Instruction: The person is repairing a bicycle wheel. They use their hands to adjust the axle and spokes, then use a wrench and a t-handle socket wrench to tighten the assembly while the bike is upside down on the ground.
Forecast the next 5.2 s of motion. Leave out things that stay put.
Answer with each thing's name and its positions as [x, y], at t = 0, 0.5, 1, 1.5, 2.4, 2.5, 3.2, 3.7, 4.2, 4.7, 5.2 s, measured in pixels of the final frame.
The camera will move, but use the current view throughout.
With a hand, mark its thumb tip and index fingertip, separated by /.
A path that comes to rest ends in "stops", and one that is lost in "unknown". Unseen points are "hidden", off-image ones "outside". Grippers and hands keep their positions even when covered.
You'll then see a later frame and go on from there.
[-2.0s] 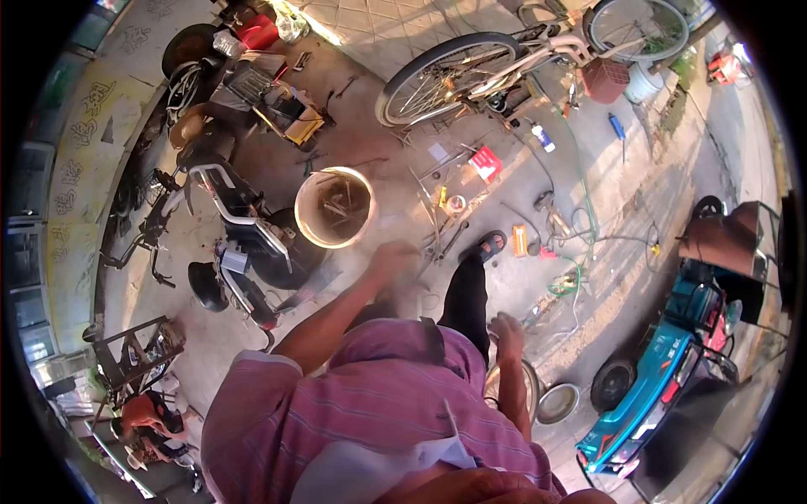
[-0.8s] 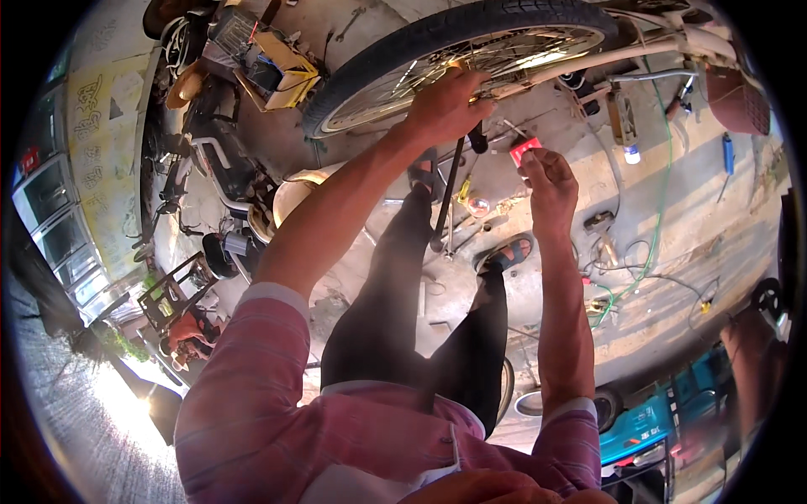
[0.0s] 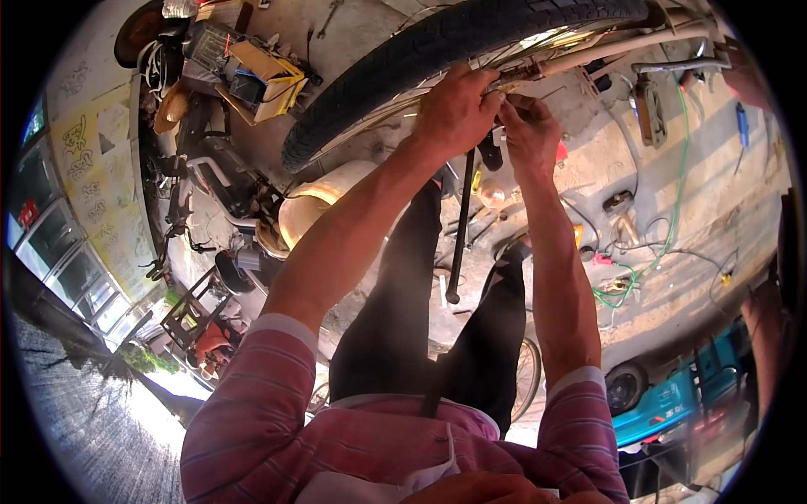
pale pink bicycle: [536, 57] [531, 54] [533, 51] [529, 56] [523, 51] [524, 53] [516, 49] [515, 52] [495, 64] [504, 61] [509, 55]
left hand: [494, 96]/[494, 71] [491, 93]/[493, 75] [489, 94]/[493, 76] [485, 91]/[496, 75] [486, 94]/[493, 77] [486, 94]/[492, 76] [476, 97]/[485, 74] [473, 93]/[481, 81] stops
right hand: [502, 99]/[503, 99] [540, 101]/[535, 86] [518, 81]/[513, 67] [521, 79]/[519, 67] [500, 86]/[505, 84] [499, 86]/[504, 84] [497, 87]/[499, 90] [497, 90]/[498, 93] [529, 132]/[521, 117] [509, 98]/[500, 89] [493, 87]/[496, 87]

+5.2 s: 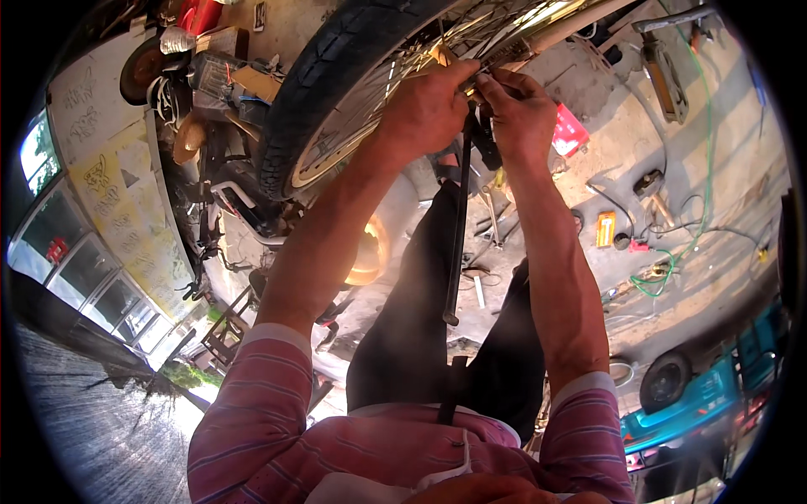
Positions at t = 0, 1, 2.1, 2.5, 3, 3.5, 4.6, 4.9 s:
right hand: [484, 77]/[490, 75] [494, 76]/[491, 75] [490, 75]/[486, 79] [491, 73]/[484, 91] [491, 72]/[482, 93] [490, 73]/[481, 88] stops

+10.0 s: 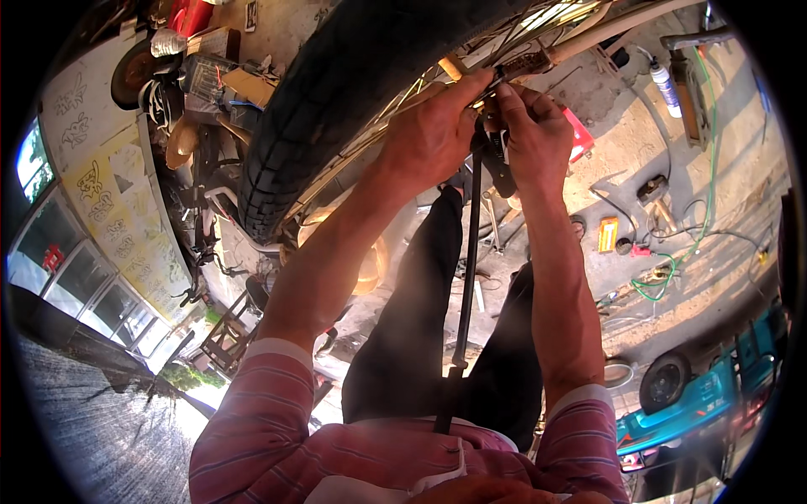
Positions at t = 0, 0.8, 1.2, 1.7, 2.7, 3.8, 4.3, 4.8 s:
pale pink bicycle: [517, 44] [518, 41] [518, 42] [516, 39] [523, 51] [521, 57] [499, 47] [494, 47]
right hand: [504, 87]/[500, 95] [511, 80]/[488, 102] [514, 82]/[497, 105] [520, 80]/[499, 98] [514, 82]/[495, 99] [516, 83]/[500, 100] [503, 77]/[485, 95] [499, 78]/[486, 97]

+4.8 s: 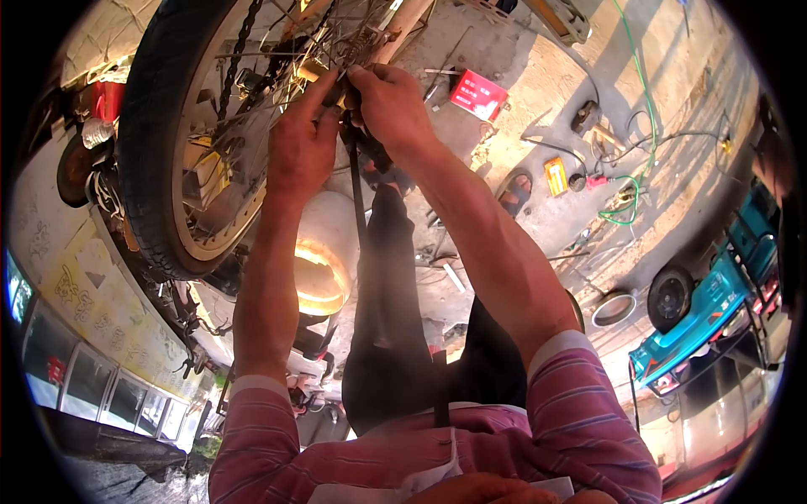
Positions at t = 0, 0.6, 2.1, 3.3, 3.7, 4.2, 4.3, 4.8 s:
pale pink bicycle: [340, 44] [341, 44] [334, 65] [373, 19] stops
T-handle socket wrench: hidden hidden [408, 131] [488, 196] [459, 148] [457, 144] stops
left hand: [330, 111]/[333, 74] [327, 112]/[324, 76] [324, 118]/[311, 80] [339, 107]/[340, 71] stops
right hand: [353, 71]/[352, 92] [347, 73]/[343, 93] [417, 110]/[425, 112] [515, 248]/[503, 223] [507, 224]/[493, 185] [511, 213]/[495, 175] [513, 204]/[496, 169] [508, 184]/[484, 172]

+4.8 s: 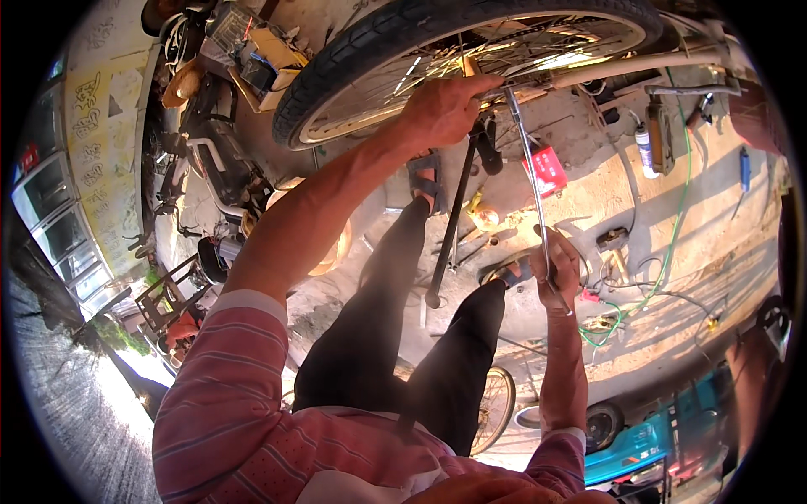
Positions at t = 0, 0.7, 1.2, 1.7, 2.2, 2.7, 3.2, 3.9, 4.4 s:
T-handle socket wrench: [536, 189] [537, 185] [540, 186] [538, 187] [536, 187] [542, 187] [539, 186] [536, 232] [524, 188]
left hand: [473, 104]/[493, 84] [476, 103]/[494, 85] [476, 104]/[495, 85] [477, 102]/[502, 79] [478, 102]/[503, 79] [481, 109]/[503, 84] [482, 111]/[509, 83] [486, 112]/[506, 79] [491, 118]/[504, 85]
right hand: [554, 245]/[538, 226] [563, 251]/[549, 234] [553, 258]/[560, 243] [526, 262]/[547, 245] [546, 263]/[549, 241] [552, 259]/[547, 246] [548, 245]/[548, 233] [536, 267]/[529, 265] [523, 203]/[521, 205]

